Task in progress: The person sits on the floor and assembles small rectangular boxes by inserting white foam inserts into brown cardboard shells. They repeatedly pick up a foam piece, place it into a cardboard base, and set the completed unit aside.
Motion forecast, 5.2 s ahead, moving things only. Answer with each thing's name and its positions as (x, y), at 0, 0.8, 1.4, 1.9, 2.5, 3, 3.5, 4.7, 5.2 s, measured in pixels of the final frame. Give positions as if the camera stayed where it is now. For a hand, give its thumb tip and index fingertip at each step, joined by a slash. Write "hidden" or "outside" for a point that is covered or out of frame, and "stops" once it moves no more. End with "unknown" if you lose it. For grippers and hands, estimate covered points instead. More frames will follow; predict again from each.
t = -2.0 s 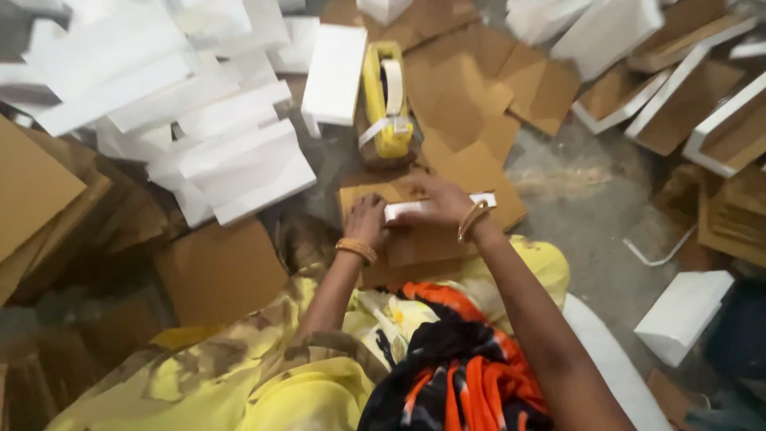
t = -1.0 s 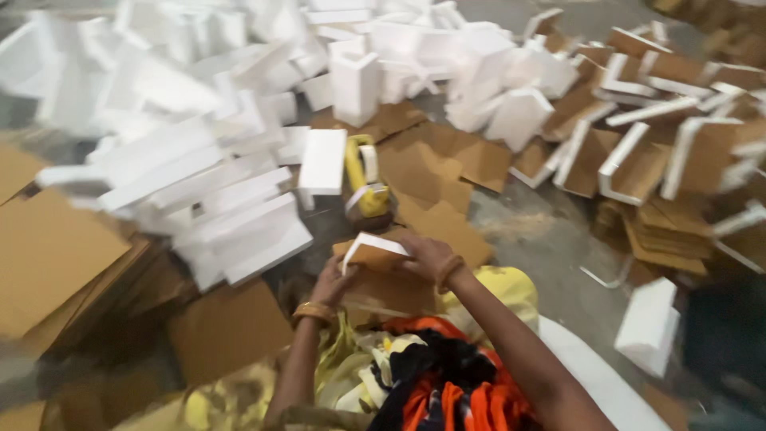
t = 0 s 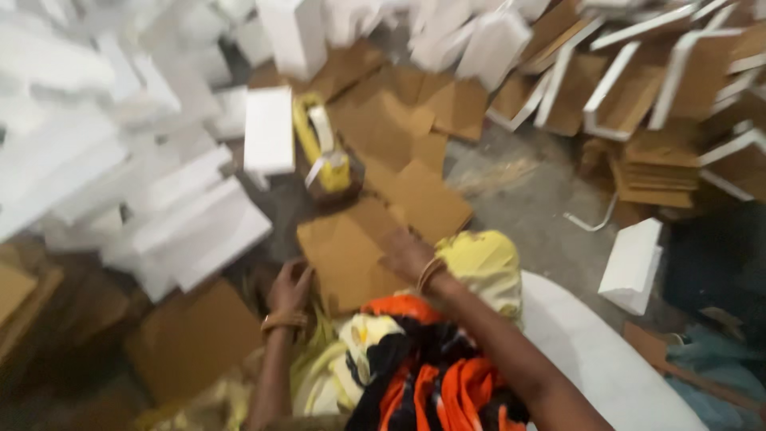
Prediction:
white L-shaped foam insert: (209, 233) (209, 233) (209, 233) (188, 233) (346, 276) (356, 284) (354, 283) (339, 254) (337, 253)
creased brown cardboard shell sheet: (353, 255) (350, 221) (335, 224) (317, 234) (317, 234) (325, 233) (313, 225) (343, 275) (351, 293)
small brown cardboard liner sheet: (429, 201) (429, 201) (421, 204) (418, 203) (452, 202) stops
stack of brown cardboard sheets: (356, 260) (352, 228) (340, 235) (334, 207) stops
left hand: (311, 269)/(303, 260) (320, 274)/(285, 248) (336, 258)/(323, 214) (168, 232)/(160, 213) (333, 279)/(330, 256) (333, 283)/(339, 269) (339, 279)/(336, 252) (303, 240)/(288, 232) (276, 234)/(280, 233)
right hand: (381, 260)/(383, 237) (396, 224)/(408, 208) (423, 222)/(448, 186) (417, 217)/(444, 193) (395, 210)/(395, 195) (360, 230)/(363, 211) (373, 280)/(366, 240) (365, 235)/(369, 214) (368, 222)/(362, 199)

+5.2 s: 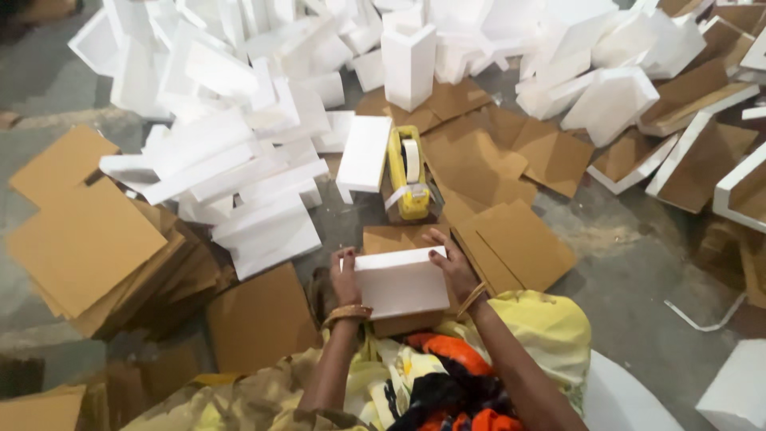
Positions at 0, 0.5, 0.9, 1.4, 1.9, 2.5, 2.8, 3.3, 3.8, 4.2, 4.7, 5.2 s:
white L-shaped foam insert: (400, 280) (396, 276) (404, 283) (408, 277) (406, 275) (396, 262) (393, 261) (394, 262) (394, 263) (391, 262) (395, 269) (400, 284)
creased brown cardboard shell sheet: (407, 321) (410, 316) (417, 308) (424, 283) (413, 293) hidden hidden hidden hidden hidden (381, 242) (389, 237)
small brown cardboard liner sheet: (527, 245) (527, 245) (527, 245) (519, 243) (516, 231) (393, 301) (389, 305) (403, 293) (402, 297) (395, 295) (397, 299) (402, 303)
left hand: (348, 253)/(352, 252) (347, 247)/(347, 247) (403, 278)/(384, 259) (407, 271)/(391, 253) (406, 270)/(392, 254) (396, 272)/(387, 255) (398, 276)/(387, 253) (389, 279)/(384, 258) (383, 272)/(384, 256) (361, 283)/(355, 263) (361, 276)/(354, 262) (355, 264)/(358, 249)
right hand: (433, 256)/(431, 233) (429, 252)/(426, 244) (426, 256)/(422, 251) (529, 255)/(557, 228) (545, 243)/(560, 226) (414, 287)/(407, 279) (403, 276)/(401, 265) (423, 262)/(451, 218) (411, 274)/(419, 255) (412, 271)/(418, 259) (416, 267)/(427, 249) (437, 258)/(441, 248)

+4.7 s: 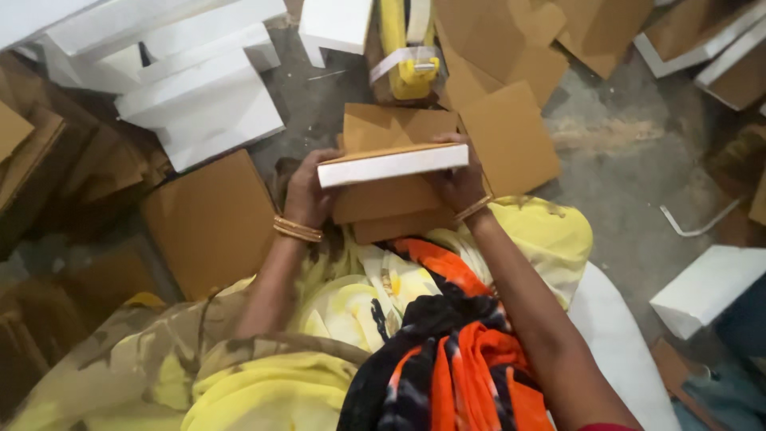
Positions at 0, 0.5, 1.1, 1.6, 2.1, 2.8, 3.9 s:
white L-shaped foam insert: (393, 165) (403, 194) (394, 148) (381, 139) (377, 132) (379, 126) (383, 125)
creased brown cardboard shell sheet: (390, 150) (403, 160) hidden hidden hidden hidden hidden
small brown cardboard liner sheet: (390, 199) (407, 210) (397, 184) (397, 176) (404, 159) (397, 163) (409, 149)
left hand: (347, 173)/(338, 152) (342, 162)/(345, 141) (326, 172)/(324, 138) (367, 140)/(371, 125) (378, 136)/(378, 116) (380, 128)/(382, 113) (385, 129)/(388, 108)
right hand: (420, 164)/(437, 140) (456, 162)/(464, 150) (438, 164)/(445, 141) (420, 154)/(425, 135) (455, 45)/(446, 46) (424, 153)/(421, 148) (419, 84)/(437, 38)

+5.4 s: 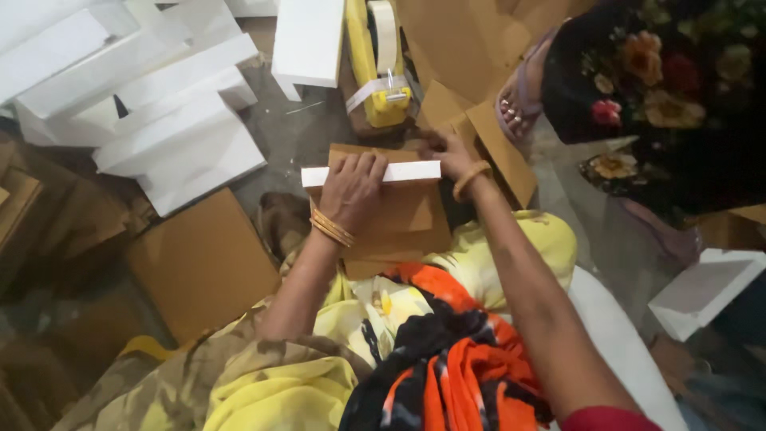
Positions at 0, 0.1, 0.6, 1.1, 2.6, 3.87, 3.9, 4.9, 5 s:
white L-shaped foam insert: (377, 174) (377, 164) (390, 162) (417, 160) (440, 146) (441, 147) (441, 146) (439, 176) (437, 172)
small brown cardboard liner sheet: (393, 208) (395, 199) (400, 199) (414, 198) (426, 189) (427, 189) (427, 188) (433, 213) (431, 212)
left hand: (376, 173)/(383, 154) (375, 175)/(382, 158) (362, 173)/(370, 152) (350, 172)/(359, 151) (389, 171)/(387, 145) (380, 172)/(378, 142) (379, 172)/(378, 142) (390, 197)/(376, 181) (388, 199)/(375, 181)
right hand: (422, 149)/(417, 127) (442, 139)/(434, 127) (438, 165)/(437, 155) (439, 85)/(433, 87) (417, 174)/(420, 169) (392, 118)/(402, 73) (393, 118)/(402, 73) (404, 167)/(413, 144) (400, 155)/(411, 128)

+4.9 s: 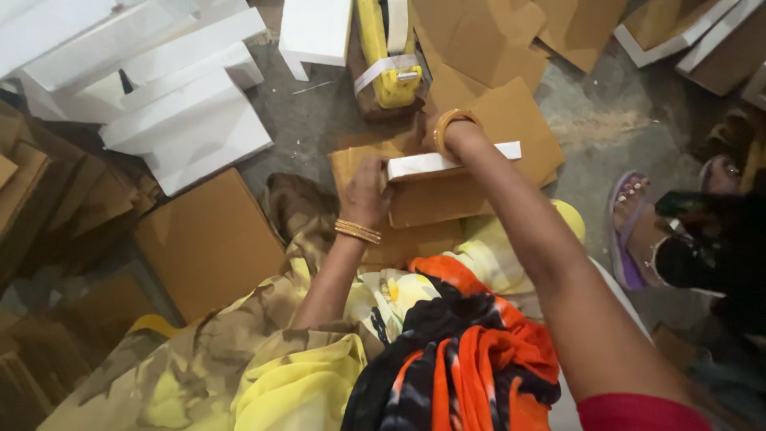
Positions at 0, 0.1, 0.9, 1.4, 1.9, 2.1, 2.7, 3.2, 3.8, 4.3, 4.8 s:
white L-shaped foam insert: (449, 160) (448, 156) (436, 129) (382, 154) (379, 148) (380, 146) (382, 146) (387, 142) (398, 167) (404, 156) (399, 160)
small brown cardboard liner sheet: (440, 199) (439, 197) (450, 168) (400, 186) (396, 184) (395, 184) (401, 183) (406, 185) (405, 202) stops
left hand: (398, 180)/(385, 163) (396, 182)/(385, 163) (415, 174)/(403, 127) (380, 157)/(380, 135) (381, 156)/(379, 135) (382, 162)/(379, 135) (385, 160)/(385, 136) (392, 163)/(389, 136) (403, 169)/(409, 151) (405, 171)/(411, 148) (394, 176)/(405, 149)
right hand: (413, 150)/(423, 127) (410, 137)/(423, 110) (447, 179)/(465, 154) (444, 84)/(441, 78) (427, 158)/(424, 157) (418, 164)/(418, 160) (436, 145)/(436, 113) (410, 105)/(420, 54) (431, 142)/(421, 119) (437, 176)/(443, 142) (430, 171)/(438, 148)

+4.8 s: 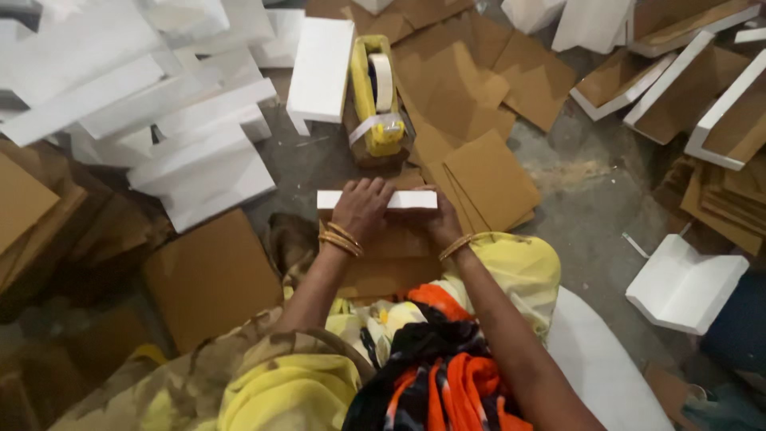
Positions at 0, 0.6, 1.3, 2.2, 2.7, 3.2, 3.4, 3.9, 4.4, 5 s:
white L-shaped foam insert: (383, 200) (397, 191) (418, 170) (419, 170) (420, 171) (426, 209) (427, 208) (422, 201) (426, 204) (373, 218)
small brown cardboard liner sheet: (393, 233) (396, 223) (414, 206) (410, 209) (411, 212) (423, 240) (424, 241) (412, 234) (413, 237) (370, 255)
left hand: (379, 212)/(387, 189) (344, 202)/(352, 181) (374, 184)/(375, 164) (379, 196)/(376, 171) (382, 195)/(375, 164) (390, 220)/(379, 200) (392, 224)/(377, 204) (387, 218)/(375, 191) (401, 221)/(375, 175) (332, 238)/(330, 202)
right hand: (411, 210)/(417, 191) (452, 184)/(444, 174) (387, 199)/(385, 197) (404, 163)/(411, 146) (387, 154)/(391, 111) (384, 200)/(381, 173) (396, 203)/(392, 188) (421, 218)/(410, 191) (424, 221)/(417, 195) (437, 219)/(446, 183)

